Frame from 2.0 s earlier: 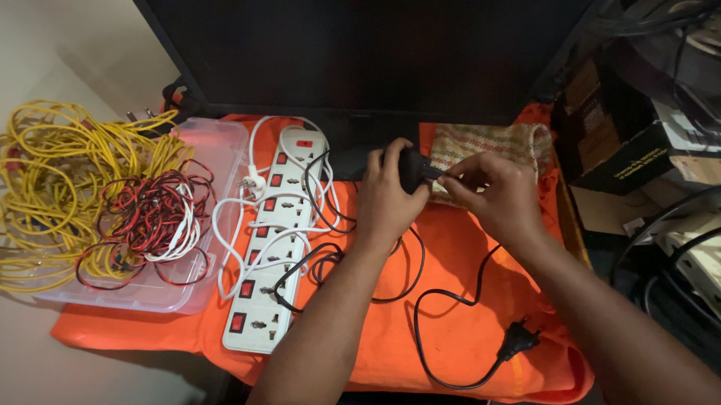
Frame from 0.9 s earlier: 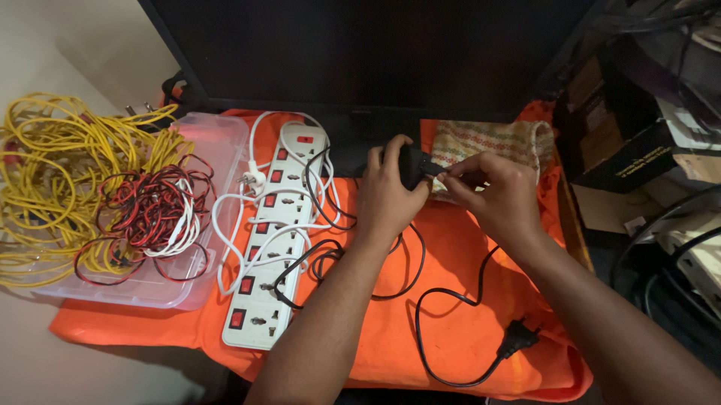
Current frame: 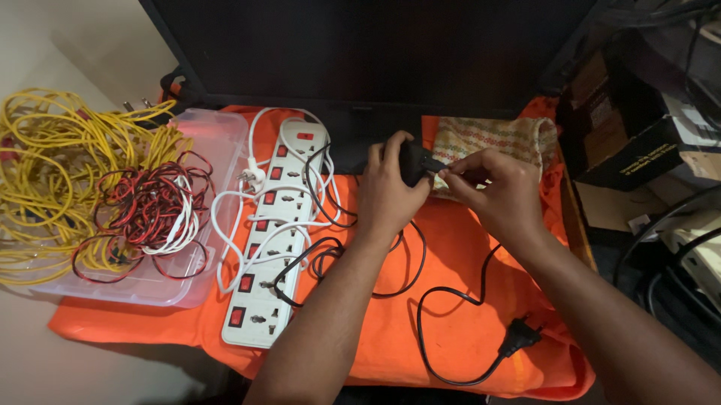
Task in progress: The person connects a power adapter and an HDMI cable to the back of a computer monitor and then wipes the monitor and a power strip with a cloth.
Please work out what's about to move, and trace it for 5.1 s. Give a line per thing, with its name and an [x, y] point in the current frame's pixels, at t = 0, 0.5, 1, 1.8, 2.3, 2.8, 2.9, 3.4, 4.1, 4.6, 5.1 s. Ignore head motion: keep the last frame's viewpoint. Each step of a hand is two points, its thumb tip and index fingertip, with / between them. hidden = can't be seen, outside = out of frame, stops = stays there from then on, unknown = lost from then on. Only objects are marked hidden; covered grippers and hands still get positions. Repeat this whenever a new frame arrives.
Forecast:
black power adapter: [410, 162] [411, 162] [415, 164] [419, 164] [416, 160] [399, 185] [399, 189] stops
black two-pin power cord: [465, 297] [465, 297] [466, 296] [468, 296] [475, 284] [469, 297] [469, 299] [473, 298] [470, 300] stops
left hand: [428, 180]/[408, 136] [428, 179]/[408, 135] [428, 183]/[410, 137] [429, 183]/[412, 136] [444, 173]/[399, 126] [399, 144]/[393, 160] [396, 146]/[391, 160] [392, 156]/[390, 169] stops
right hand: [446, 175]/[456, 171] [448, 175]/[457, 171] [447, 177]/[453, 171] [446, 177]/[460, 168] [455, 174]/[458, 168] [432, 197]/[438, 201] [430, 199]/[437, 204] [428, 198]/[437, 206] [426, 201]/[437, 211] [425, 201]/[434, 207] [427, 200]/[430, 201]

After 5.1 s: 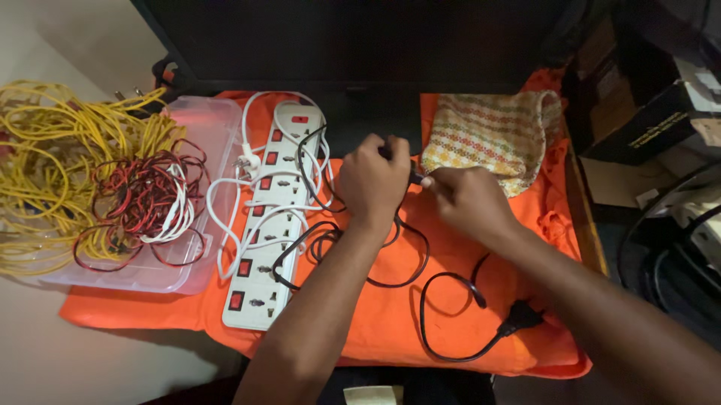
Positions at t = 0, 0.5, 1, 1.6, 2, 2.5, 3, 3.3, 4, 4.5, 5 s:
black power adapter: [402, 171] [396, 165] [401, 142] [405, 153] [410, 155] [424, 132] [431, 144] [432, 145] [405, 157] stops
black two-pin power cord: [467, 283] [461, 287] [458, 286] [464, 290] [454, 302] [459, 297] [463, 292] [467, 286] [466, 280] [454, 289] [467, 278]
left hand: [393, 135]/[390, 152] [393, 126]/[389, 141] [397, 119]/[384, 99] [387, 124]/[376, 94] [386, 120]/[377, 100] [351, 125]/[345, 103] [357, 122]/[352, 102] [361, 119]/[357, 102] [421, 127]/[405, 134] [419, 129]/[400, 138] [418, 127]/[401, 138]
right hand: [426, 182]/[430, 183] [422, 177]/[424, 187] [428, 169]/[415, 163] [428, 160]/[431, 172] [424, 175]/[441, 168] [460, 146]/[463, 159] [470, 163]/[478, 168] [462, 161]/[473, 168] [441, 160]/[435, 176] [433, 165]/[428, 174] [441, 157]/[436, 175]

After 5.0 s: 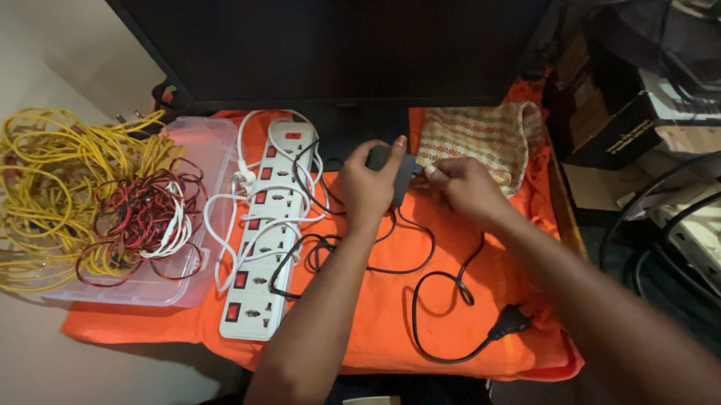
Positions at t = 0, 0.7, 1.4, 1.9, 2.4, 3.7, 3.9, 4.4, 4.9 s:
black two-pin power cord: [458, 283] [464, 285] [469, 282] [474, 255] [466, 353] [469, 245] [471, 246] [476, 256] [478, 258]
left hand: [403, 141]/[388, 152] [403, 142]/[392, 154] [383, 133]/[390, 140] [383, 139]/[397, 145] [390, 140]/[403, 154] [390, 139]/[398, 147] [390, 137]/[397, 146] [393, 140]/[395, 148] [394, 142]/[394, 148]
right hand: [428, 169]/[424, 185] [430, 172]/[430, 184] [433, 170]/[436, 159] [427, 184]/[413, 182] [473, 354]/[453, 350] [428, 179]/[423, 168] [427, 180]/[424, 171] stops

